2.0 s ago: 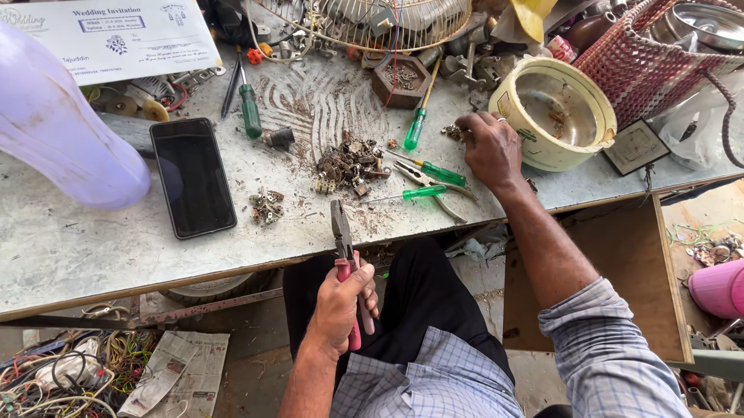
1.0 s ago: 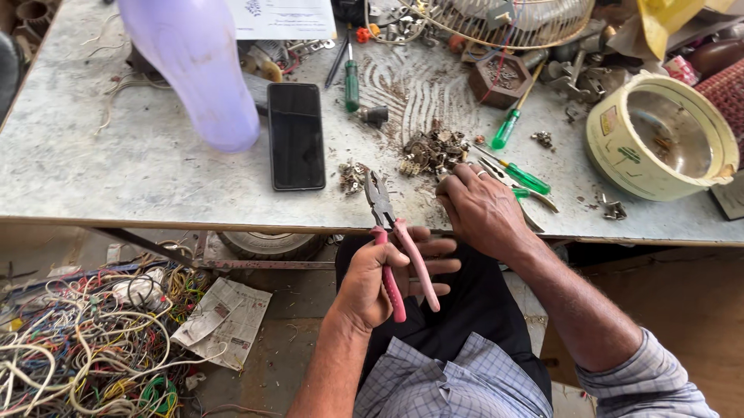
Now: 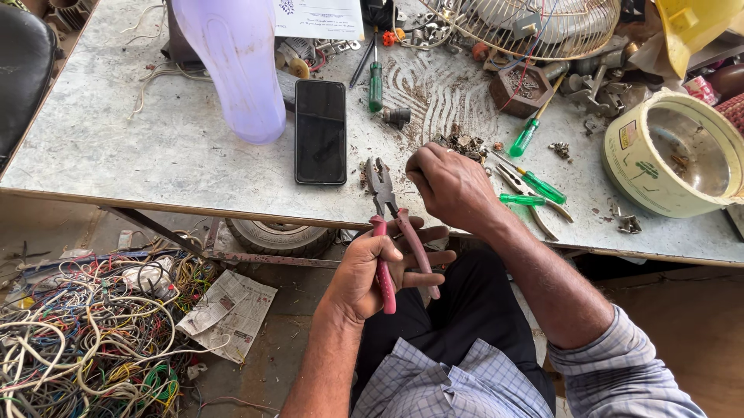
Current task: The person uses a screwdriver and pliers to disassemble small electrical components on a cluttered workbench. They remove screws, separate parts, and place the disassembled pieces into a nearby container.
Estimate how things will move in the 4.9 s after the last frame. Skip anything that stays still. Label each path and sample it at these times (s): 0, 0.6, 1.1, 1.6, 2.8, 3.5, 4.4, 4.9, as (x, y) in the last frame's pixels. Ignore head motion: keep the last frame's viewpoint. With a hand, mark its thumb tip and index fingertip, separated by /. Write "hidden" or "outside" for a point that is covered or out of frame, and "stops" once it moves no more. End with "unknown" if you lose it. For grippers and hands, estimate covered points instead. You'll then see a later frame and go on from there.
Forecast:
pink-handled combination pliers: (389, 218) (395, 223) (351, 216) (355, 222) (418, 234) (413, 239) (411, 236) (419, 238)
left hand: (395, 254)/(422, 220) (400, 257)/(431, 226) (363, 262)/(384, 209) (365, 261)/(378, 221) (436, 267)/(430, 242) (424, 259)/(425, 247) (423, 258)/(424, 244) (432, 263)/(431, 246)
right hand: (410, 173)/(417, 169) (399, 188)/(392, 177) (393, 171)/(396, 166) (451, 187)/(449, 177) (534, 212)/(548, 211) (527, 208)/(541, 202) (490, 148)/(492, 146) (494, 167)/(504, 155)

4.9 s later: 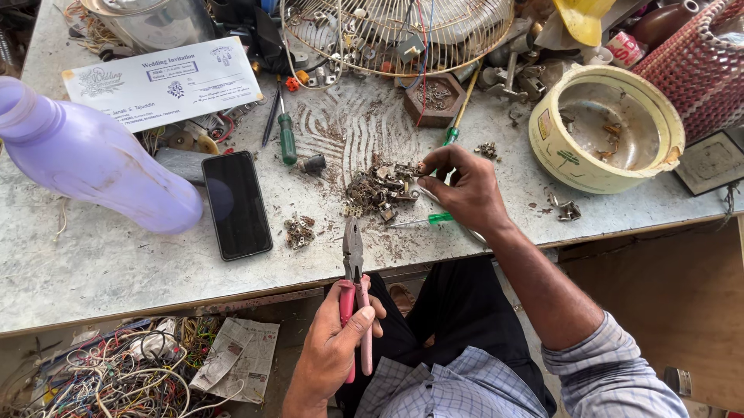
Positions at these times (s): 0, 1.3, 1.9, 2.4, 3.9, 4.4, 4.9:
pink-handled combination pliers: (355, 282) (329, 290) (339, 298) (352, 306) (398, 299) stops
small metal electrical component: (421, 172) (386, 288) (376, 305) (384, 306) (417, 257) stops
left hand: (369, 308)/(373, 283) (377, 313)/(361, 287) (381, 308)/(359, 284) (385, 307)/(364, 286) (409, 327)/(410, 293) stops
right hand: (422, 183)/(427, 169) (400, 284)/(392, 279) (388, 300)/(383, 295) (392, 302)/(391, 298) (420, 254)/(426, 252) (421, 255)/(427, 253) (416, 258)/(419, 256)

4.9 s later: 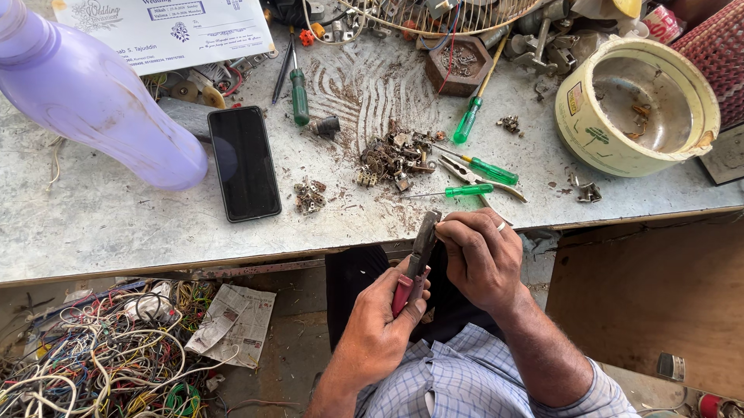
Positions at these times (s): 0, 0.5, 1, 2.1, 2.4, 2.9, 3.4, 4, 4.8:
pink-handled combination pliers: (413, 271) (415, 276) (408, 282) (367, 269) (369, 271) (375, 274) stops
bare metal needle-nose pliers: (472, 178) (472, 178) hidden (478, 178) (503, 178) (692, 184) (504, 220) (434, 262) (426, 264)
small green screwdriver: (459, 190) (459, 190) (459, 190) (459, 190) (461, 175) (455, 168) stops
small metal electrical component: (437, 224) (434, 227) (429, 232) (369, 210) (373, 212) (380, 213) (386, 216) (388, 212) (400, 222)
left hand: (426, 298)/(429, 263) (430, 307)/(437, 277) (443, 304)/(426, 293) (405, 285)/(393, 276) (407, 285)/(395, 274) (414, 287)/(399, 277) (417, 289)/(404, 276) (409, 280)/(394, 270) (387, 271)/(365, 252)
right hand: (437, 227)/(443, 225) (439, 226)/(442, 225) (437, 238)/(440, 231) (492, 206)/(508, 208) (508, 194)/(524, 194) (711, 217)/(699, 205) (523, 257)/(500, 263) (457, 290)/(434, 284) (430, 286)/(414, 283)

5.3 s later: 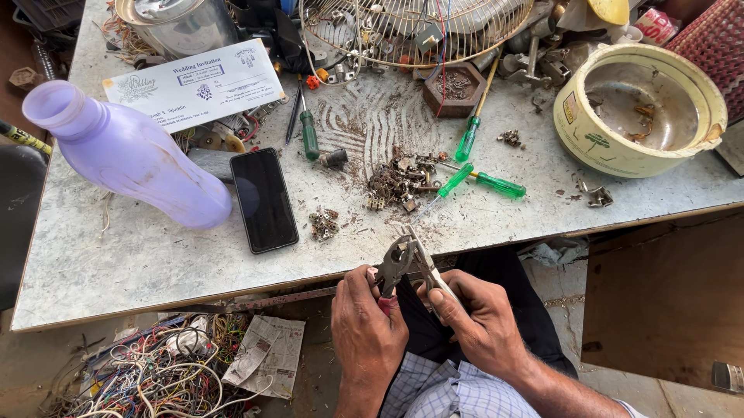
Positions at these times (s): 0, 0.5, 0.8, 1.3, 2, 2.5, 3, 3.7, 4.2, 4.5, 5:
pink-handled combination pliers: (388, 290) (394, 291) (398, 293) (407, 299) (377, 308) (376, 306) (381, 304) (423, 311) (421, 309) (401, 303) (375, 293)
bare metal needle-nose pliers: (430, 273) (433, 275) (439, 272) (433, 264) (467, 221) (469, 209) (476, 209) (479, 215) stops
small metal electrical component: (409, 240) (419, 243) (425, 246) (414, 241) (368, 239) (368, 239) (373, 237) (428, 250) (497, 211) (736, 163) hidden
left hand: (391, 285)/(371, 271) (394, 297)/(375, 272) (398, 297)/(380, 275) (415, 303)/(405, 285) (404, 332)/(404, 306) (403, 328)/(397, 311) (402, 330)/(407, 303) (427, 347)/(446, 313) (430, 352)/(450, 295) (412, 343)/(428, 285) (383, 282)/(415, 282)
right hand: (433, 293)/(424, 292) (423, 304)/(418, 288) (424, 290)/(420, 297) (421, 268)/(425, 267) (475, 224)/(474, 209) (476, 219)/(478, 209) (487, 221)/(494, 194) (437, 257)/(414, 234) (510, 208)/(507, 198) (734, 178)/(740, 165) outside

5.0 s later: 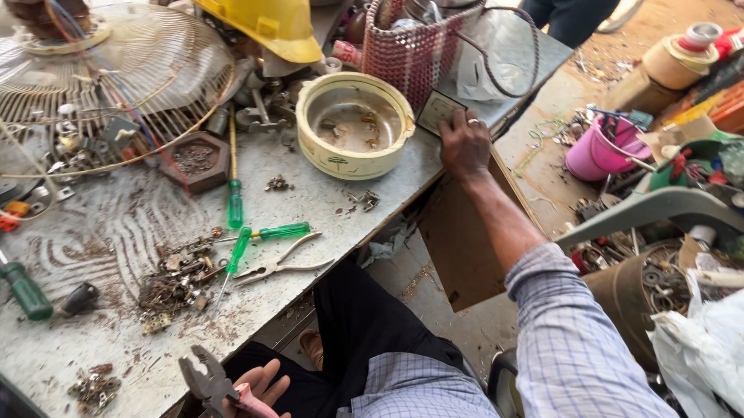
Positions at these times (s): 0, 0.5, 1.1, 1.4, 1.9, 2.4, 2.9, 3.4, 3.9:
pink-handled combination pliers: (227, 401) (238, 407) (228, 409) (222, 412) (236, 416) (239, 396) (242, 278) (222, 262) (219, 265)
left hand: (226, 387)/(263, 361) outside/(261, 365) outside/(249, 367) outside/(247, 372) outside/(260, 389) (250, 399)/(256, 372) outside/(274, 415) outside outside
right hand: (446, 130)/(443, 128) (449, 120)/(452, 123) (298, 195)/(291, 191) (289, 188)/(281, 180) (308, 379)/(297, 360) outside/(272, 409) (282, 309)/(282, 307) (255, 291)/(253, 283) (315, 313)/(319, 272)

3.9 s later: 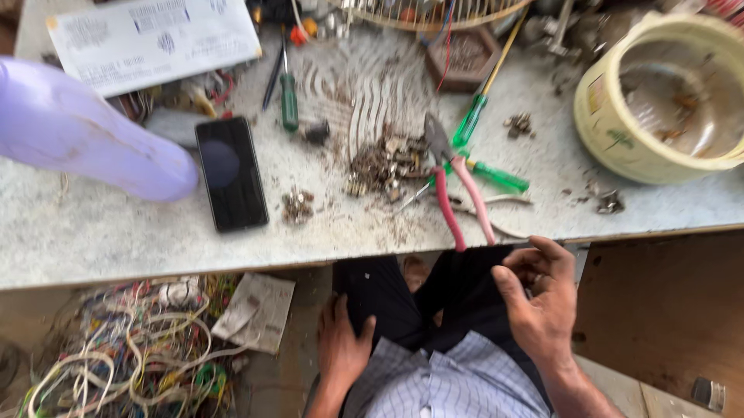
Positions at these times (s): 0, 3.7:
lavender plastic bottle: (87, 134) (108, 122)
left hand: (375, 318)/(346, 294) (125, 104)/(73, 70)

